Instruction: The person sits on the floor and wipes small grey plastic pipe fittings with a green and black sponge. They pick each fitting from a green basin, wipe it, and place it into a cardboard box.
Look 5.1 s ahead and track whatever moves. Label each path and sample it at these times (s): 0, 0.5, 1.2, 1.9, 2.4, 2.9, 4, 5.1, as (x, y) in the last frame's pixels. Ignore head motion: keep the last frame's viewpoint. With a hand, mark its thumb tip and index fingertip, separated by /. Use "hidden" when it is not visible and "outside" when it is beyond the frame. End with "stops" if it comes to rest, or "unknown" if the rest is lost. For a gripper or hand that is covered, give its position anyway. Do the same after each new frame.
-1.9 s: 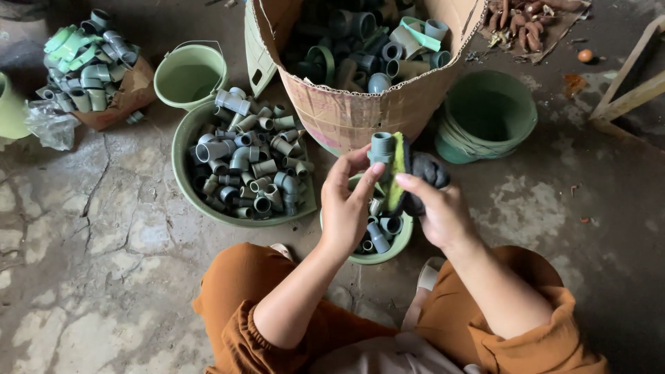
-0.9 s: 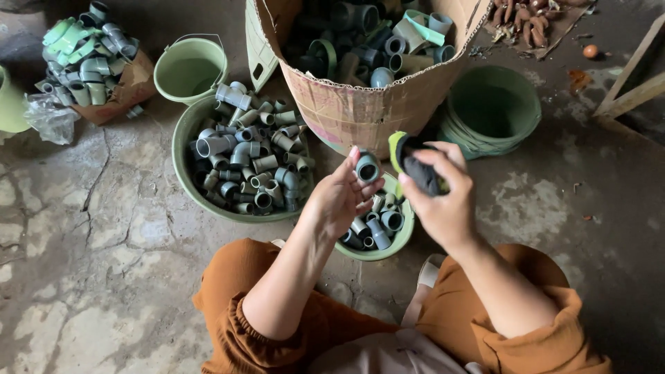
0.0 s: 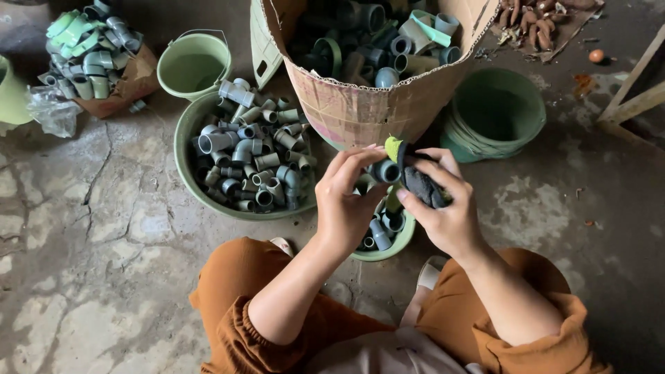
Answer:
green and black sponge cloth: (414, 175) (414, 179) (474, 140) (442, 134) (435, 151) (421, 148) (483, 139) (392, 170)
small blue-grey threaded pipe adapter: (382, 170) (376, 177) (388, 70) (382, 44) stops
light grey T-shaped pipe fitting: (358, 220) (358, 220) (358, 220) (358, 220) hidden hidden hidden (390, 133)
left hand: (393, 179)/(385, 154) (385, 192)/(387, 161) (404, 93)/(394, 65) (446, 163)/(415, 155) (425, 154)/(404, 147) (385, 144)/(392, 161) (352, 222)/(341, 219) (369, 155)/(386, 158)
right hand: (399, 193)/(405, 165) (410, 198)/(410, 174) (493, 140)/(458, 123) (465, 126)/(447, 116) (429, 147)/(429, 127) (443, 132)/(428, 128) (502, 118)/(477, 114) (380, 182)/(382, 153)

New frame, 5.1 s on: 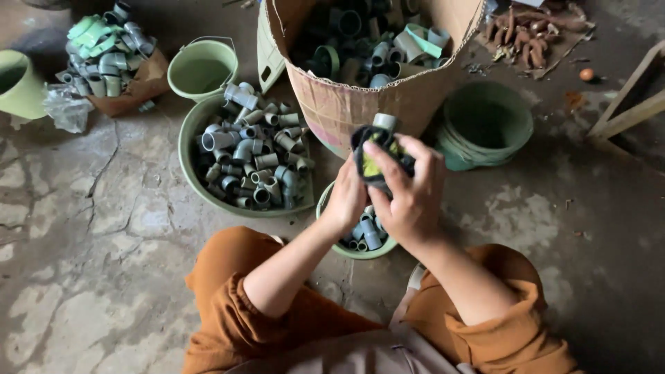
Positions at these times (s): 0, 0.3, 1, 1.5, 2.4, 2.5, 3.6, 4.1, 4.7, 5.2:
green and black sponge cloth: (380, 159) (404, 127) (401, 142) (411, 159) (373, 169) (407, 150) (386, 159) (394, 152) (375, 193) (407, 158)
light grey T-shaped pipe fitting: (382, 129) (375, 146) (363, 155) (362, 148) (358, 131) (345, 129) (353, 135) (335, 132) (356, 148) (345, 129)
left hand: (362, 148)/(378, 154) (365, 153)/(381, 143) (365, 153)/(371, 155) (348, 138)/(370, 133) (342, 129)/(355, 131) (326, 121)/(348, 130) (347, 139)/(348, 122) (306, 116)/(340, 124) (322, 116)/(344, 119) (330, 131)/(343, 147)
right hand: (369, 170)/(371, 142) (393, 149)/(402, 121) (403, 156)/(396, 135) (408, 151)/(408, 133) (386, 177)/(366, 172) (415, 163)/(397, 157) (381, 180)/(376, 149) (387, 171)/(381, 147) (371, 161)/(368, 158) (411, 150)/(413, 124)

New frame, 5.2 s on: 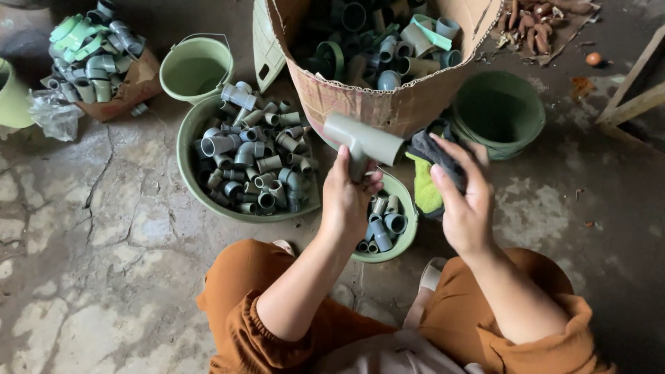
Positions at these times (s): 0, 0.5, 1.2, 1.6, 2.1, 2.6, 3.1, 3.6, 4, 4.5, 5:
green and black sponge cloth: (432, 173) (405, 211) (450, 175) (428, 220) (428, 171) (434, 176) (428, 189) (449, 164) (469, 152) (518, 134) (534, 131)
light grey T-shaped pipe fitting: (362, 142) (385, 162) (406, 186) (394, 177) (395, 151) (413, 196) (392, 178) (420, 173) (398, 171) (422, 24) hidden
left hand: (343, 143)/(357, 157) (364, 161)/(373, 171) (389, 167)/(401, 171) (358, 146)/(366, 151) (397, 169)/(376, 160) (415, 203)/(404, 194) (354, 161)/(372, 171) (425, 198)/(395, 170) (394, 177)/(374, 163) (420, 8)/(420, 15) (467, 175)/(454, 179)
right hand: (436, 166)/(437, 137) (408, 226)/(392, 213) (450, 169)/(450, 153) (415, 196)/(414, 193) (427, 187)/(410, 161) (441, 192)/(423, 175) (419, 172)/(423, 185) (458, 150)/(441, 151) (455, 141)/(469, 134) (536, 109)/(537, 105) (553, 107)/(549, 103)

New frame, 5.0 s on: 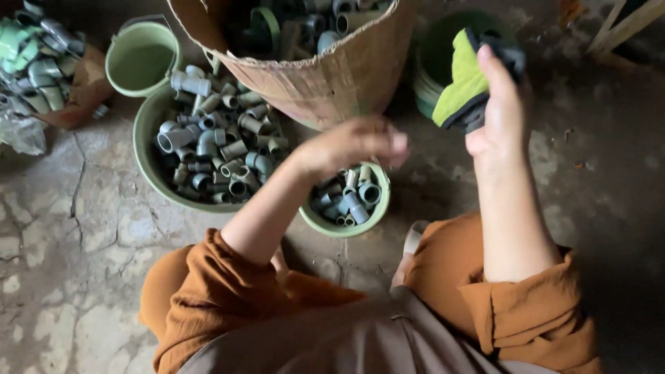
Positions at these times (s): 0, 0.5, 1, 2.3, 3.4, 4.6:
green and black sponge cloth: (471, 81) (481, 80) (462, 83) (306, 152) (317, 138) (344, 124)
large blue-grey pipe reducer: (355, 207) (355, 207) (348, 210) (253, 119) (237, 152) (277, 147)
left hand: (399, 143)/(394, 146) (329, 195)/(332, 191) (339, 208)/(337, 203) (270, 110)/(302, 111) (290, 141)/(276, 125) (324, 151)/(305, 131)
right hand: (484, 50)/(487, 44) (493, 52)/(490, 44) (465, 56)/(472, 49) (301, 171)/(288, 153) (309, 151)/(313, 120) (345, 125)/(355, 93)

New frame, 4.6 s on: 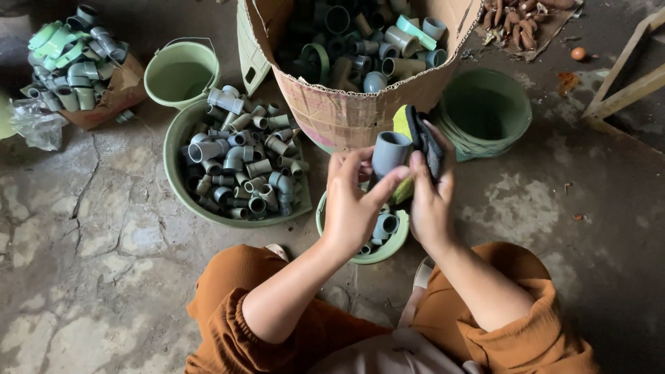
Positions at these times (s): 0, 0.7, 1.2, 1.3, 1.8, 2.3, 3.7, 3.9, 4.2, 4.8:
green and black sponge cloth: (418, 149) (423, 150) (420, 146) (415, 151) (404, 166) (399, 191) (494, 124) (491, 122) (515, 125) (499, 123)
large blue-grey pipe reducer: (390, 158) (397, 161) (391, 159) (386, 154) (371, 151) (371, 172) hidden hidden hidden hidden
left hand: (403, 170)/(376, 152) (402, 161)/(389, 142) (402, 166)/(379, 148) (397, 165)/(376, 152) (373, 151)/(369, 134) (407, 177)/(378, 141) unknown
right hand: (420, 150)/(431, 123) (416, 136)/(439, 129) (416, 144)/(435, 131) (413, 151)/(427, 130) (400, 158)/(404, 140) (405, 166)/(397, 156) (501, 107)/(506, 101) (505, 104)/(503, 95) (526, 107)/(526, 97) (504, 106)/(506, 100)

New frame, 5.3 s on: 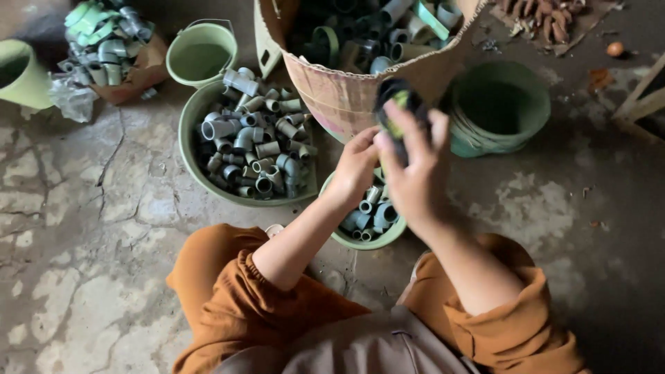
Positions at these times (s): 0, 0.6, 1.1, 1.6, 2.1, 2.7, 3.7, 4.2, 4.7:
green and black sponge cloth: (400, 116) (377, 142) (388, 148) (382, 146) (379, 149) (385, 145) (397, 159) (389, 154) (388, 150)
short blue-grey pipe coupling: hidden (353, 128) (351, 123) (362, 132) (356, 140) (366, 140) (372, 137) (370, 135) (363, 141)
left hand: (394, 141)/(397, 136) (365, 138)/(369, 125) (359, 132)/(358, 119) (363, 137)/(358, 118) (368, 143)/(367, 129) (359, 140)/(359, 140) (371, 151)/(365, 130) (366, 145)/(365, 129) (374, 149)/(372, 140)
right hand: (385, 135)/(393, 110) (364, 160)/(371, 138) (383, 154)/(384, 131) (368, 164)/(391, 117) (370, 171)/(381, 119) (372, 167)/(388, 111) (381, 166)/(397, 164) (370, 161)/(392, 117) (374, 174)/(388, 126)

